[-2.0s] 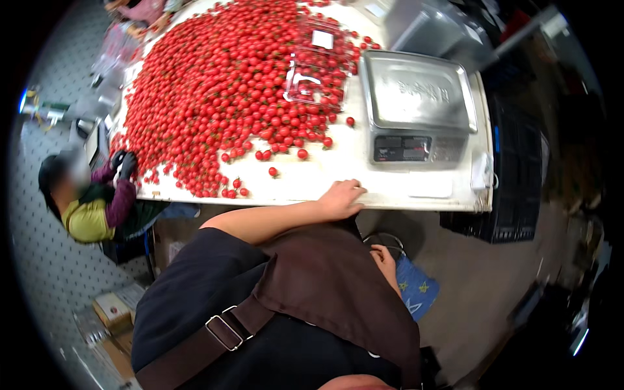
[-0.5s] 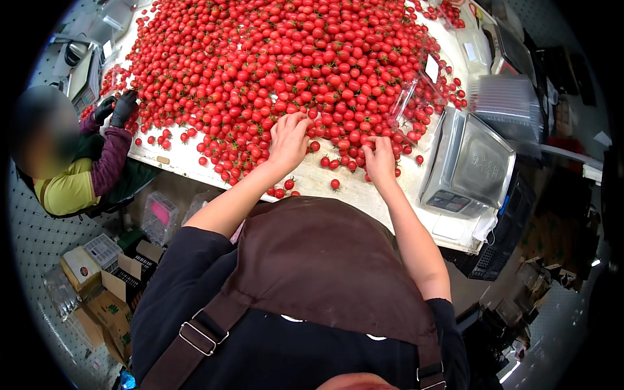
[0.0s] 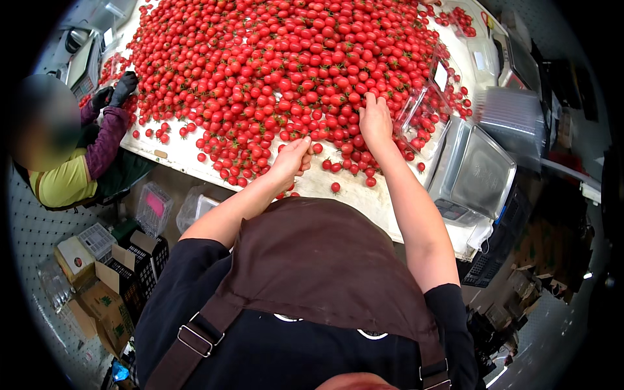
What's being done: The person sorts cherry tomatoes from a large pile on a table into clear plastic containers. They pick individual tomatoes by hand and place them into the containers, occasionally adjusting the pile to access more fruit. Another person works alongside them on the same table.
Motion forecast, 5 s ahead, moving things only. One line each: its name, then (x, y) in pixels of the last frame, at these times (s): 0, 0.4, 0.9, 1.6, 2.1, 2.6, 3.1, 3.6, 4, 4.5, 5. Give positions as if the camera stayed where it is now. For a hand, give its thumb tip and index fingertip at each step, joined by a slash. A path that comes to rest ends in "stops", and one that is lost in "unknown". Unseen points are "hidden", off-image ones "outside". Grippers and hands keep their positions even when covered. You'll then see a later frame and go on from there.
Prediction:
red cherry tomato: hidden hidden (325, 107) (219, 246) (222, 257) hidden hidden hidden hidden hidden hidden
handful of cherry tomatoes: hidden (361, 142) (360, 146) (365, 150) (369, 153) (346, 133) (338, 144) (330, 156) (323, 166) (349, 163) (374, 160)
left hand: (309, 139)/(310, 153) (323, 101)/(322, 90) (330, 115)/(325, 98) (224, 248)/(218, 245) (223, 259)/(220, 258) (253, 185)/(251, 178) (287, 139)/(286, 136) (277, 155)/(284, 157) (314, 155)/(324, 169) (302, 151)/(308, 164) (335, 127)/(330, 118)
right hand: (364, 108)/(368, 96) (368, 130)/(358, 133) (361, 130)/(356, 135) (351, 114)/(353, 104) (365, 129)/(358, 138) (336, 130)/(338, 129) (347, 136)/(348, 135) (328, 132)/(332, 124) (319, 169)/(318, 157) (334, 138)/(345, 134) (369, 142)/(363, 139)

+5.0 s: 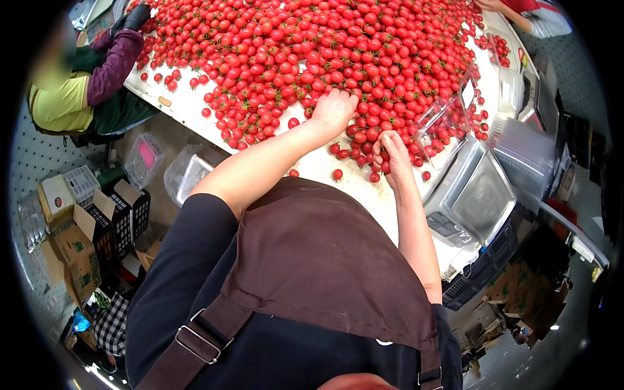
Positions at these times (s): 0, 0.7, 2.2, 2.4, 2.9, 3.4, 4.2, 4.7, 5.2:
handful of cherry tomatoes: (384, 156) hidden (445, 169) (448, 144) hidden hidden hidden hidden hidden
left hand: (352, 114)/(349, 103) (336, 126)/(338, 124) (394, 125)/(390, 133) (462, 130)/(449, 126) (357, 115)/(354, 115) (357, 144)/(354, 133) (341, 126)/(344, 117) (331, 97)/(335, 86) (282, 127)/(277, 119)
right hand: (384, 136)/(379, 132) (372, 115)/(377, 112) (460, 155)/(449, 149) (470, 146)/(458, 137) (428, 168)/(416, 161) (375, 138)/(382, 137) (369, 144)/(376, 144) (385, 160)/(378, 156) (378, 168)/(373, 169)

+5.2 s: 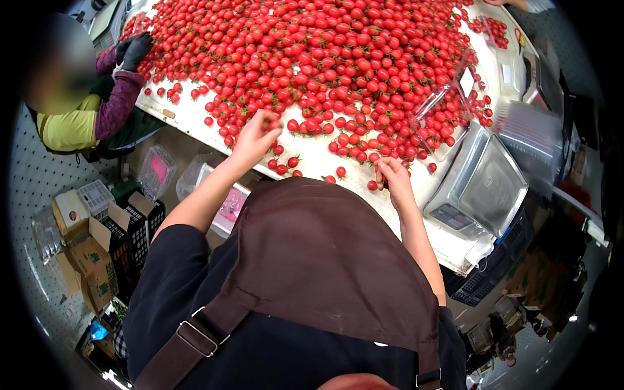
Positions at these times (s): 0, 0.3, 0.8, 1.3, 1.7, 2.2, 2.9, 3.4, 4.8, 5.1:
red cherry tomato: (274, 124) (222, 194) hidden hidden hidden hidden hidden hidden hidden hidden
handful of cherry tomatoes: hidden hidden hidden hidden hidden hidden (290, 155) hidden (321, 151) (323, 152)
left hand: (280, 129)/(275, 122) (227, 198)/(222, 193) (215, 224)/(209, 214) (253, 167)/(255, 159) (298, 166)/(293, 160) (281, 149)/(283, 141) (293, 162)/(294, 153) (283, 142)/(285, 135) (316, 158)/(320, 146) (319, 158)/(321, 147)
right hand: (380, 163)/(376, 164) (358, 147)/(357, 144) (353, 137)/(356, 135) (335, 148)/(344, 143) (367, 166)/(367, 174) (344, 166)/(348, 170) (332, 189)/(336, 180) (368, 137)/(355, 146) (391, 172)/(398, 166) (385, 175)/(392, 168)

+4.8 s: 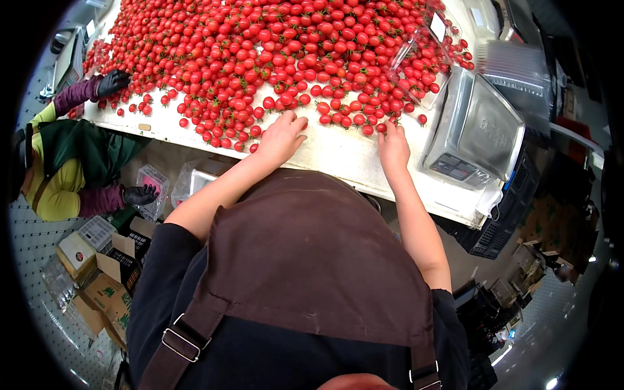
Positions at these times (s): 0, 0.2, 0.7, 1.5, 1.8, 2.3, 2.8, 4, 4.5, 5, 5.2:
handful of cherry tomatoes: (302, 126) (305, 127) (296, 141) (293, 146) (299, 147) (301, 149) (256, 159) hidden hidden hidden hidden
left hand: (299, 134)/(301, 121) (303, 134)/(303, 122) (299, 124)/(307, 135) (302, 129)/(310, 131) (310, 129)/(317, 132) (311, 125)/(320, 131) (257, 139)/(267, 143) (199, 144)/(189, 133) (286, 76)/(267, 55) (296, 102)/(295, 88) (281, 99)/(277, 88)
right hand: (380, 133)/(386, 125) (375, 138)/(381, 129) (342, 125)/(343, 117) (384, 108)/(389, 104) (385, 104)/(388, 99) (366, 112)/(375, 106) (416, 86)/(415, 81) (361, 139)/(364, 130) (366, 148)/(373, 151) stops

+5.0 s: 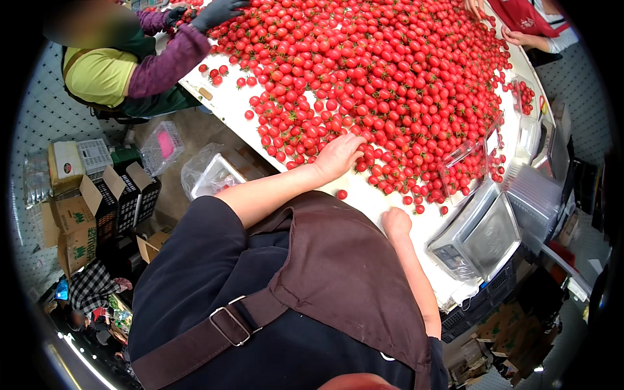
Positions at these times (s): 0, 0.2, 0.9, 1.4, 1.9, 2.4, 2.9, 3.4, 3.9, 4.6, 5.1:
red cherry tomato: hidden (348, 139) (266, 168) hidden hidden hidden hidden hidden hidden hidden hidden
left hand: (360, 154)/(364, 141) (351, 146)/(352, 134) (268, 176)/(268, 164) (295, 155)/(294, 149) (332, 127)/(329, 117) (326, 130)/(328, 115) (340, 150)/(338, 141) (340, 167)/(334, 158) (329, 137)/(329, 124) (336, 163)/(338, 158) (335, 141)/(331, 131)
right hand: (388, 213)/(391, 217) (388, 213)/(392, 217) (387, 212)/(392, 217) (388, 211)/(393, 217) (387, 210)/(392, 216) (388, 210)/(392, 216) (388, 210)/(392, 216) (388, 210)/(392, 214) (369, 180)/(372, 176) (400, 182)/(398, 178) (375, 183)/(377, 176)

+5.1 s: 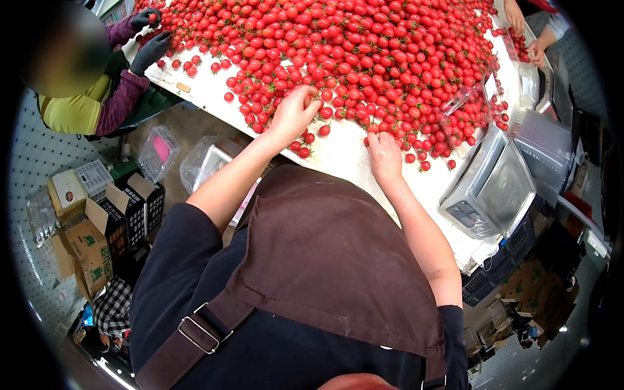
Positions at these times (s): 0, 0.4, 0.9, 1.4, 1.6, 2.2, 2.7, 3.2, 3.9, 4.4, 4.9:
handful of cherry tomatoes: (401, 149) (401, 156) (406, 164) (411, 173) (410, 172) (406, 170) (403, 168) (406, 172) (411, 178) (391, 172) (375, 195)
red cherry tomato: (325, 130) (325, 138) (324, 149) (317, 151) (314, 151) (306, 153) hidden hidden hidden hidden hidden
left hand: (321, 105)/(316, 97) (331, 139)/(327, 128) (337, 130)/(333, 139) (348, 148)/(342, 153) (358, 148)/(352, 153) (314, 139)/(309, 141) (303, 116)/(306, 110) (311, 114)/(307, 108) (317, 136)/(315, 130) (299, 152)/(294, 147) (298, 145)/(298, 137)
right hand: (373, 144)/(374, 137) (403, 139)/(398, 132) (372, 151)/(384, 152) (411, 163)/(408, 161) (393, 155)/(399, 161) (385, 156)/(389, 156) (406, 150)/(398, 149) (345, 178)/(341, 169) (407, 160)/(405, 157) (381, 168)/(390, 173) (369, 198)/(370, 193)

